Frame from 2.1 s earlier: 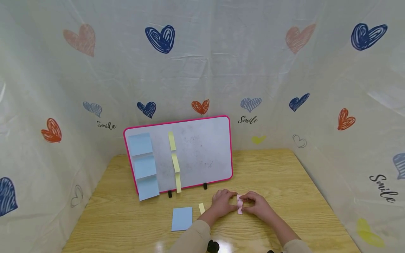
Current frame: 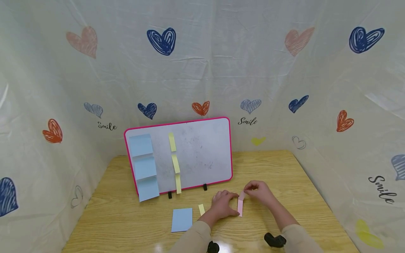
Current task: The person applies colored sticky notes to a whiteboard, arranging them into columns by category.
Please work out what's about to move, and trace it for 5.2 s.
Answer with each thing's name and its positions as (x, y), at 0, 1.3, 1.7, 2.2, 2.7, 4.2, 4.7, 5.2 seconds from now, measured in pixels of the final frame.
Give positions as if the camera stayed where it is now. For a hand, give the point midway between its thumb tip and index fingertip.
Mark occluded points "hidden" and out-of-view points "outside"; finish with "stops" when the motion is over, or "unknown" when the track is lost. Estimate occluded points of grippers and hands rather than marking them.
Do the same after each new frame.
pink sticky note strip: (242, 195) (244, 191) (244, 191) (244, 187) (236, 178) (199, 150) (189, 142) (185, 140)
left hand: (238, 208) (238, 208) (238, 207) (237, 208) (234, 202) (197, 168) (190, 165) (183, 163)
right hand: (244, 192) (245, 187) (245, 186) (245, 184) (238, 177) (200, 157) (189, 150) (184, 147)

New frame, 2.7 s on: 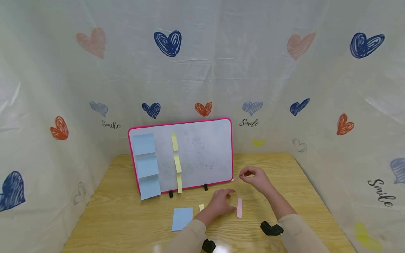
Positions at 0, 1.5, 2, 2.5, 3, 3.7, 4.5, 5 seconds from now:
pink sticky note strip: (237, 178) (201, 149) (192, 142) (187, 140) stops
left hand: (234, 203) (199, 167) (192, 164) (185, 163) (180, 153) (180, 141) (183, 137) (184, 135)
right hand: (239, 178) (202, 157) (192, 150) (187, 147) stops

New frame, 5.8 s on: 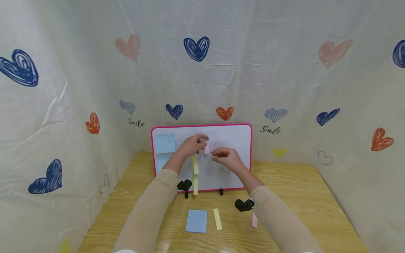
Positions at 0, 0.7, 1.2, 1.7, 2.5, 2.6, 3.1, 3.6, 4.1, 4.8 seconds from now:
left hand: (206, 143) (216, 166) (231, 186) (239, 197) (251, 213) (252, 213) stops
right hand: (210, 157) (229, 176) (242, 194) (253, 204) (256, 215) stops

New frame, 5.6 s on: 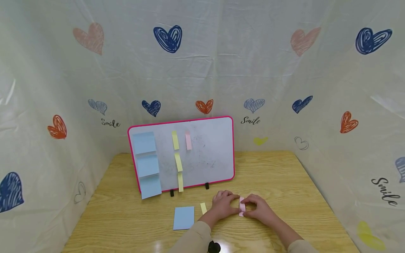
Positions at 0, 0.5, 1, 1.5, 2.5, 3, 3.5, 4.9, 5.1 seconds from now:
pink sticky note strip: (242, 206) (243, 204) (243, 201) (243, 199) (243, 194) (243, 192) (243, 190) (219, 171) (211, 165)
left hand: (239, 206) (239, 208) (240, 209) (240, 208) (239, 207) (239, 207) (239, 208) (220, 187) (216, 185)
right hand: (240, 211) (241, 209) (244, 203) (245, 198) (245, 191) (244, 189) (244, 186) (220, 169) (215, 167)

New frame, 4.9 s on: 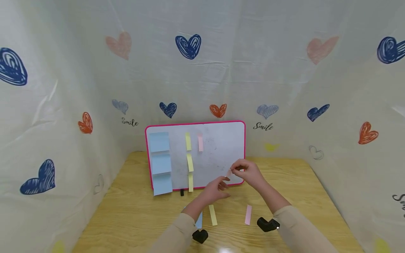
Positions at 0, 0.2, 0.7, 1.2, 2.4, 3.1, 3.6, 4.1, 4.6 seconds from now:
pink sticky note strip: (229, 173) (221, 167) (212, 162) (204, 160) stops
left hand: (230, 190) (225, 187) (213, 181) (198, 175) (196, 161) (197, 159) (199, 159) (201, 160) (208, 169)
right hand: (230, 171) (225, 169) (215, 167) (206, 166) (201, 168) (200, 169) (202, 173) (211, 176) (223, 182)

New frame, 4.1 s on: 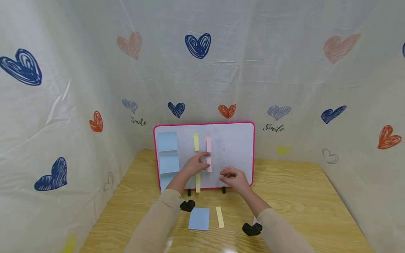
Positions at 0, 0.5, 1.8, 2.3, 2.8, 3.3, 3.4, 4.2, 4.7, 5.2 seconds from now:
left hand: (209, 161) (216, 170) (245, 203) (253, 215) stops
right hand: (219, 178) (231, 184) (255, 211) (257, 219) (255, 220) (255, 220) (255, 220) (255, 218) (256, 219) (256, 222)

